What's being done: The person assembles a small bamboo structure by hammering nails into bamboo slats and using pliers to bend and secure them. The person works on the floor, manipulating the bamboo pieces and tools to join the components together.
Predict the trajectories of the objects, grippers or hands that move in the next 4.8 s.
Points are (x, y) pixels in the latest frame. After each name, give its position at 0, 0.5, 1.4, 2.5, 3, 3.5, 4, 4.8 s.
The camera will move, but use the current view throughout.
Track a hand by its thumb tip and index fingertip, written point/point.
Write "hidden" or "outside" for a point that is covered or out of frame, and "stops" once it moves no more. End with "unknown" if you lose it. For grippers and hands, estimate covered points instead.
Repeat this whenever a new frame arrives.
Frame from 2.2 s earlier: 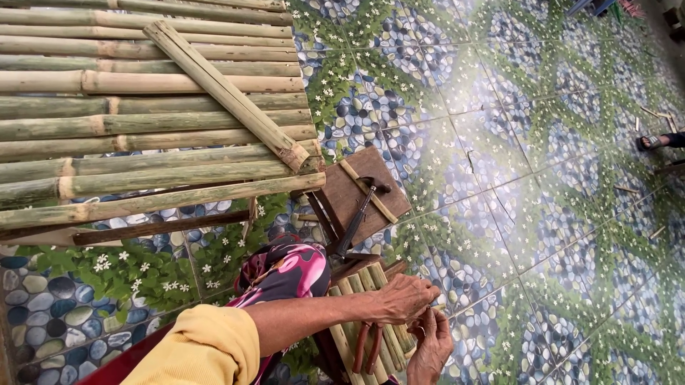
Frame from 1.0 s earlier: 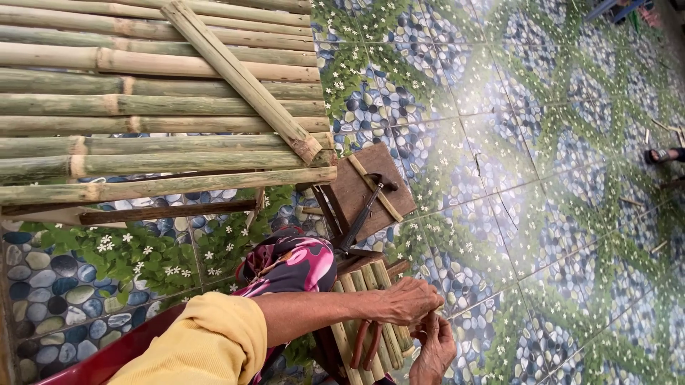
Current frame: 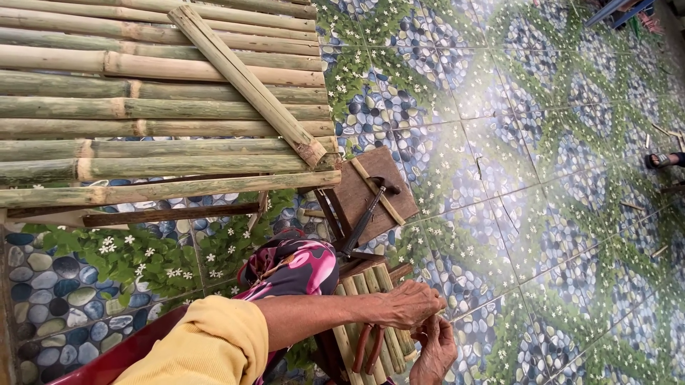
left hand: (432, 307)/(427, 311) (423, 310)/(427, 309) (423, 313)/(427, 309) (426, 308)/(428, 307) (440, 313)/(437, 308) (437, 314)/(442, 308) (438, 317)/(433, 313) (436, 272)/(434, 274)
right hand: (435, 315)/(430, 320) (435, 315)/(429, 320) (435, 316)/(430, 319) (440, 318)/(438, 318) (434, 316)/(435, 317) (442, 320)/(437, 320) (442, 325)/(436, 324) (395, 324)/(397, 321)

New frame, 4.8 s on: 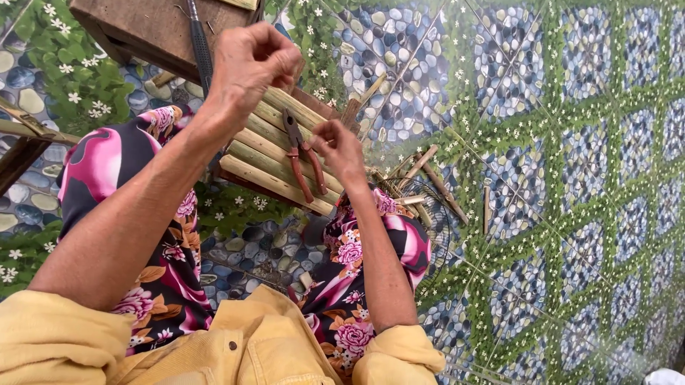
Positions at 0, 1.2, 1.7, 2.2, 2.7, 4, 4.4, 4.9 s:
red-handled pliers: (301, 152) (299, 143) (299, 143) (293, 145) (293, 144) (244, 70) (235, 56) (235, 64)
small bamboo slat panel: (287, 150) (287, 150) (287, 150) (287, 150) (287, 150) (288, 145) (288, 151) (293, 131)
left hand: (295, 51)/(292, 56) (227, 16)/(225, 21) (235, 19)/(232, 22) (249, 25)/(244, 26) (262, 29)/(255, 36) (259, 24)/(252, 27) (251, 20)/(245, 26) (249, 14)/(244, 22)
right hand: (313, 139)/(314, 135) (291, 169)/(314, 152) (296, 168)/(314, 153) (296, 171)/(308, 149) (292, 172)/(309, 147) (303, 126)/(315, 111) (286, 117)/(311, 117) (311, 94)/(317, 104)

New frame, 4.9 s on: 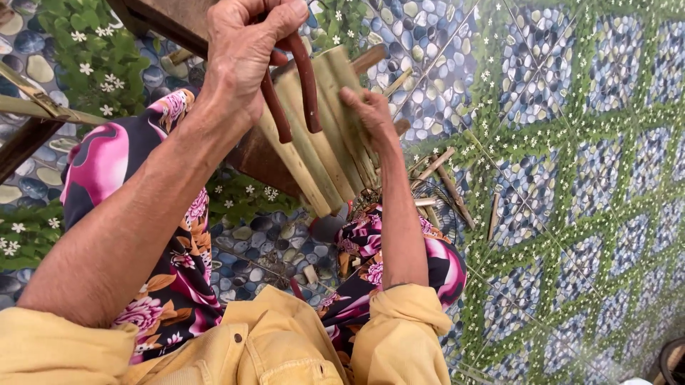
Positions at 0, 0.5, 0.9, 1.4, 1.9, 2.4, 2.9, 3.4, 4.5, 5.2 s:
red-handled pliers: (280, 64) (269, 66) (262, 67) (266, 70) (307, 120) (323, 188) (311, 209) (302, 193) (333, 187) (319, 202)
small bamboo slat panel: (319, 128) (330, 94) (327, 118) (321, 118) (326, 128) stops
left hand: (303, 12)/(296, 20) (281, 9)/(267, 11) (270, 13)/(253, 18) (277, 11)/(260, 24) (340, 115)/(334, 110) (342, 205)/(341, 201) (334, 231)/(331, 226) (327, 217)/(324, 209) (302, 183)/(298, 184) (265, 87)/(264, 90)
right hand: (344, 93)/(347, 103) (367, 125)/(368, 121) (353, 158)/(354, 171) (342, 160)/(329, 162) (334, 198)/(322, 189) (305, 214)/(312, 197) (287, 228)/(304, 212) (283, 219)/(318, 197) (305, 215)/(330, 197) (295, 232)/(315, 212)

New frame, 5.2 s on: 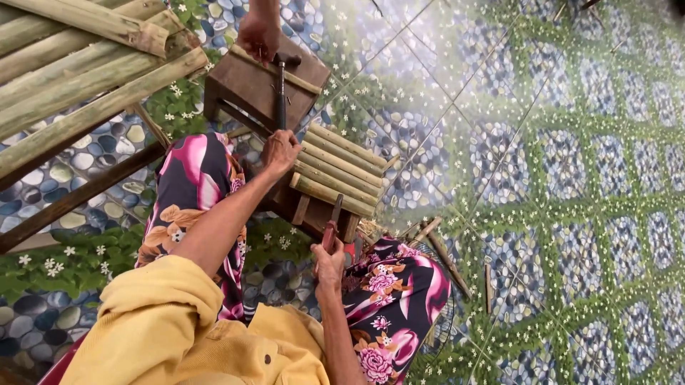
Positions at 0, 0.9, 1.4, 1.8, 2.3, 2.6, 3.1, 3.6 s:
red-handled pliers: (333, 225) (336, 223) (330, 221) (323, 222) (319, 223) (316, 227) (306, 214) (313, 225)
left hand: (298, 146)/(297, 148) (303, 177)/(303, 179) (303, 178)/(301, 179) (303, 183)/(301, 185) (294, 200)/(294, 201) stops
right hand: (313, 245)/(328, 237) (316, 242)/(332, 234) (311, 241)/(330, 232) (307, 242)/(329, 230) (304, 247)/(328, 233) (300, 247)/(321, 235) (288, 234)/(308, 218) (297, 246)/(317, 232)

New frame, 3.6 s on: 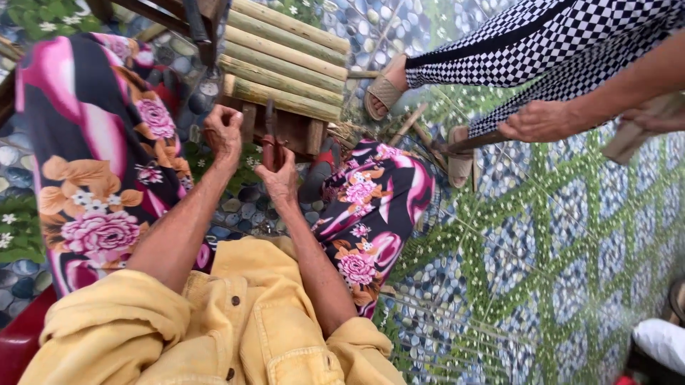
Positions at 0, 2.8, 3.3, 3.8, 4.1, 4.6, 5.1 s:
red-handled pliers: (271, 139) (262, 137) (266, 139) (276, 129) (275, 125) (277, 121) (281, 119)
right hand: (257, 167)/(279, 146) (250, 168)/(267, 119) (253, 172)/(270, 121) (257, 172)/(280, 130) (251, 162)/(274, 126) (252, 156)/(272, 123) (263, 158)/(281, 122)

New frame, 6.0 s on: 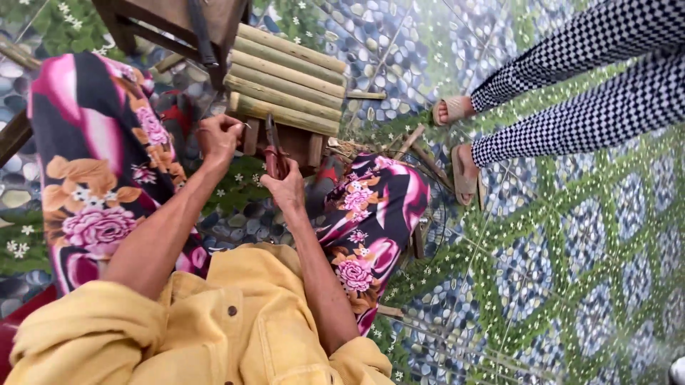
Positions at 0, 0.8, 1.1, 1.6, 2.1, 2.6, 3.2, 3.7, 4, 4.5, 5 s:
left hand: (239, 127)/(240, 123) (245, 130)/(242, 130) (248, 131)/(243, 131) (250, 138)/(244, 138) stops
right hand: (261, 179)/(281, 158) (257, 187)/(276, 170) (256, 188)/(276, 170) (261, 188)/(281, 169) (262, 190)/(279, 160) (265, 193)/(280, 164) (268, 189)/(283, 158) (268, 190)/(281, 159) (269, 188)/(284, 155) (270, 185)/(283, 153) (271, 179)/(287, 147)

